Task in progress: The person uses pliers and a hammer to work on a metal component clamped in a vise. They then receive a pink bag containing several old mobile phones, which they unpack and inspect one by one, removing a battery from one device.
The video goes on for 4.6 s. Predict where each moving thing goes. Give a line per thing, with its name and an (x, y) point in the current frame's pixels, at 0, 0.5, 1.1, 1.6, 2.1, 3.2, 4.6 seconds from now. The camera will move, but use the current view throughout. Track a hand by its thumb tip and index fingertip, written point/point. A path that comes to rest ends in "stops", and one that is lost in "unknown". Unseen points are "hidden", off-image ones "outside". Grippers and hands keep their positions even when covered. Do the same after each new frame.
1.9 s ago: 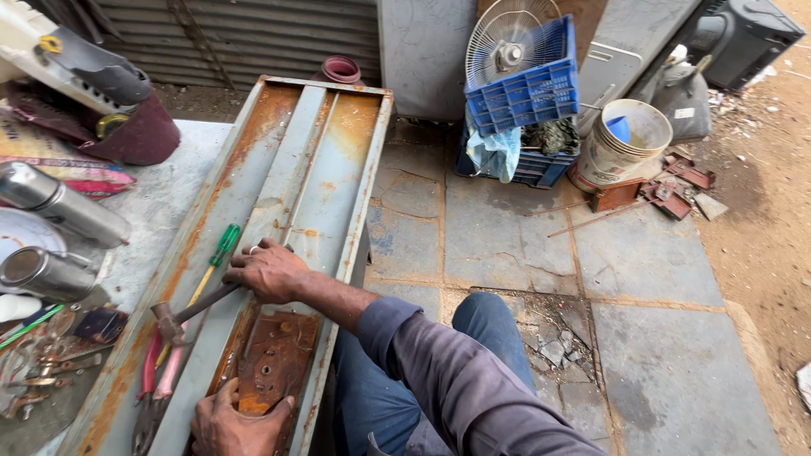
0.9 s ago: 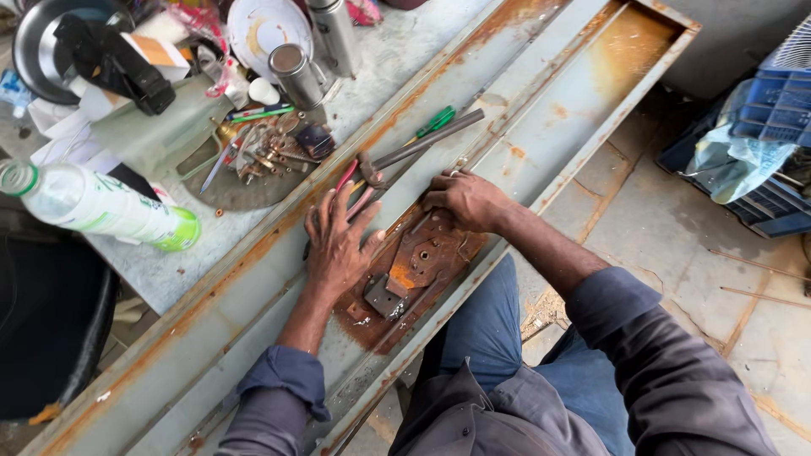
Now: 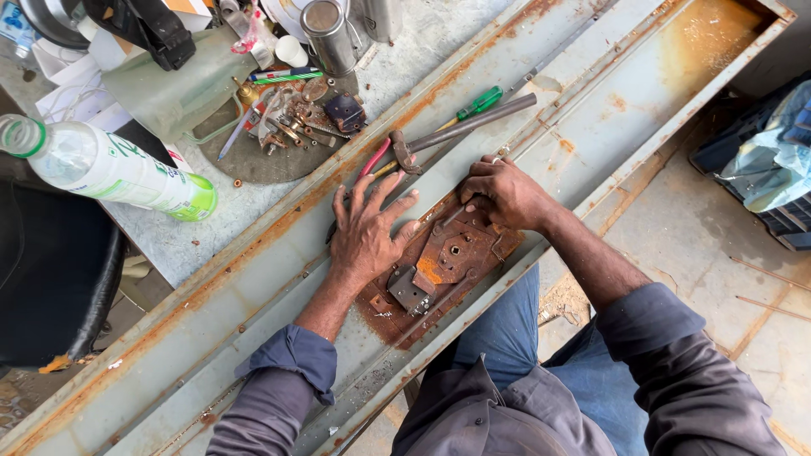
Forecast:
left hand: (414, 225)/(414, 198) (417, 223)/(414, 190) (416, 225)/(411, 192) (413, 236)/(408, 198) (413, 237)/(411, 202) (398, 271)/(382, 264) (415, 383)/(372, 384)
right hand: (461, 207)/(456, 199) (444, 293)/(445, 282) (417, 283)/(438, 272) (416, 288)/(435, 280) (416, 284)/(437, 286) (522, 334)/(546, 346) (441, 337)/(451, 337)

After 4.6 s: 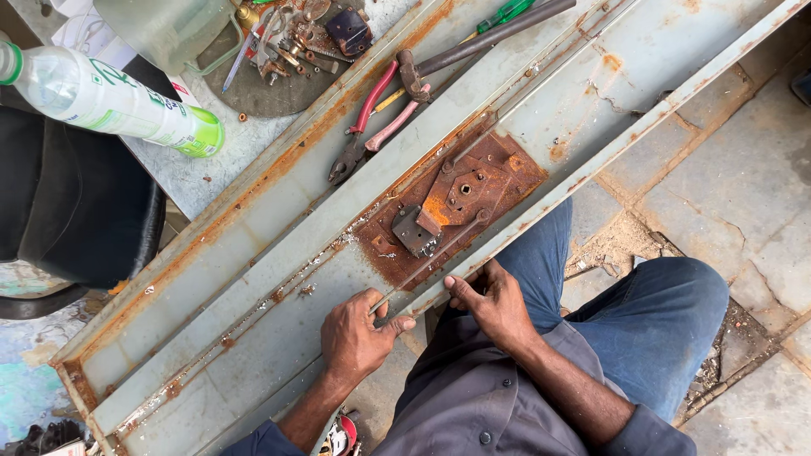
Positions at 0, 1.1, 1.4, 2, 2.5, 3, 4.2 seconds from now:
rusty latch plate with long rods: (463, 190) (455, 171) (450, 107) (343, 70) outside hidden outside
left hand: (419, 324)/(377, 321) (352, 269)/(340, 278) (295, 259)/(286, 259) (141, 278)/(131, 269) outside unknown
right hand: (449, 280)/(462, 281) (455, 303)/(470, 305) (484, 296)/(496, 295) (529, 60)/outside outside outside (439, 286)/(430, 247)

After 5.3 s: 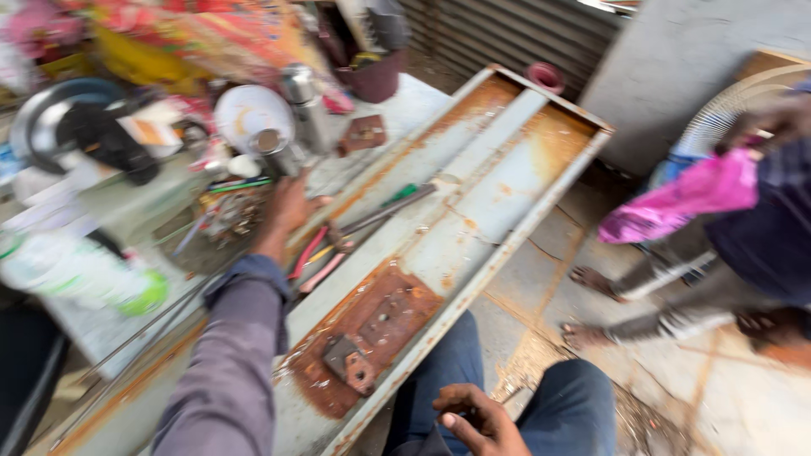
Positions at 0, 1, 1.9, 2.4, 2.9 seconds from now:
pink plastic bag: (684, 199) (697, 214) (427, 255) (420, 281) (416, 310)
left hand: (342, 195)/(316, 148) (410, 288)/(411, 255) (404, 275)/(408, 251) (405, 289)/(412, 270) (408, 369)/(399, 317)
right hand: (446, 415)/(441, 395) (733, 191)/(770, 203) (433, 271)/(465, 279) (422, 314)/(443, 292) (470, 345)/(451, 322)

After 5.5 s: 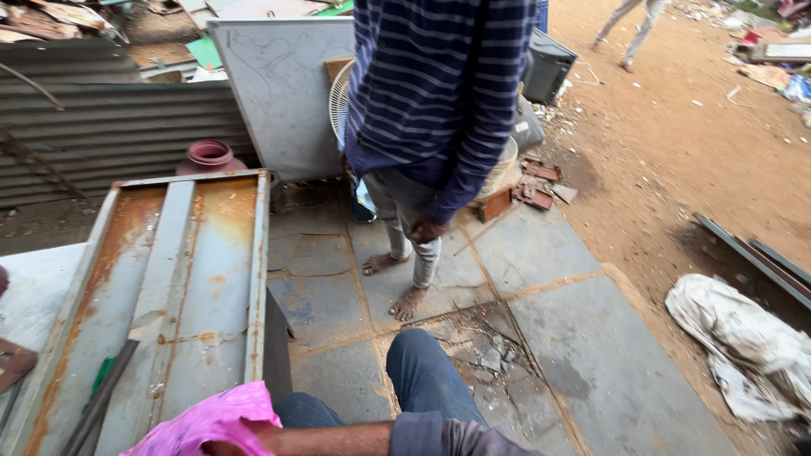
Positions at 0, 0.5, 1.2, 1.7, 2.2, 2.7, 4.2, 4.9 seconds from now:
pink plastic bag: (209, 424) (193, 427) outside outside outside outside outside outside
right hand: outside/(174, 448) outside/(156, 447) outside outside outside outside outside outside

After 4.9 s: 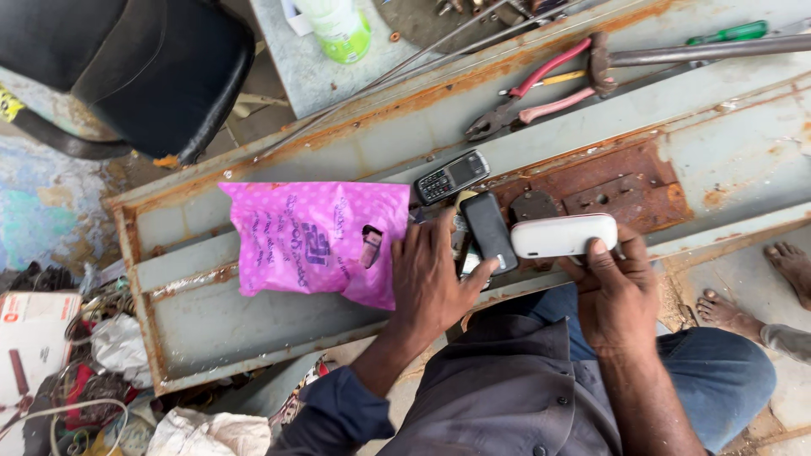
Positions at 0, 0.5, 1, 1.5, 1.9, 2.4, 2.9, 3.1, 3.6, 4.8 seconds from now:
white and red mobile phone: (564, 236) (599, 276) (584, 276) (582, 266) (585, 259) (594, 215) (567, 205) stops
black keypad phone: (488, 233) (482, 224) (473, 245) (485, 249) (497, 237) (502, 242) (527, 247) (540, 232) (544, 225) hidden
left hand: (493, 265)/(452, 212) (462, 215)/(457, 184) (449, 205)/(509, 203) (494, 260)/(509, 214) (481, 250)/(493, 232) (488, 244)/(473, 215) (498, 227)/(502, 194) (523, 231)/(523, 185) (525, 233)/(556, 182) (632, 235)/(641, 212)
right hand: (602, 242)/(601, 228) (670, 241)/(589, 213) (632, 237)/(582, 233) (619, 239)/(585, 229) (616, 245)/(594, 225) (601, 206)/(619, 184) (540, 285)/(550, 248) (554, 272)/(565, 241) (549, 283)/(580, 256) (565, 274)/(596, 251)

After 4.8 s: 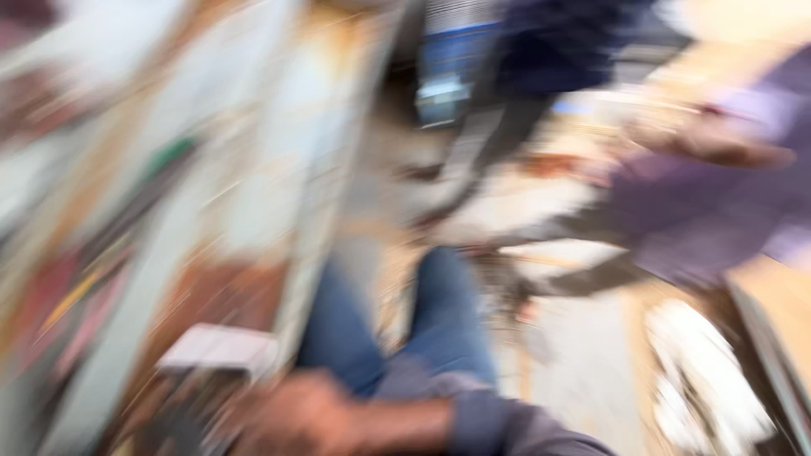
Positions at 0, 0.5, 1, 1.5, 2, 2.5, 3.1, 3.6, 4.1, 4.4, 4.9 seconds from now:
black keypad phone: hidden hidden hidden (160, 435) (166, 422) (188, 407) (160, 416) (157, 417) (148, 425) (154, 425) outside

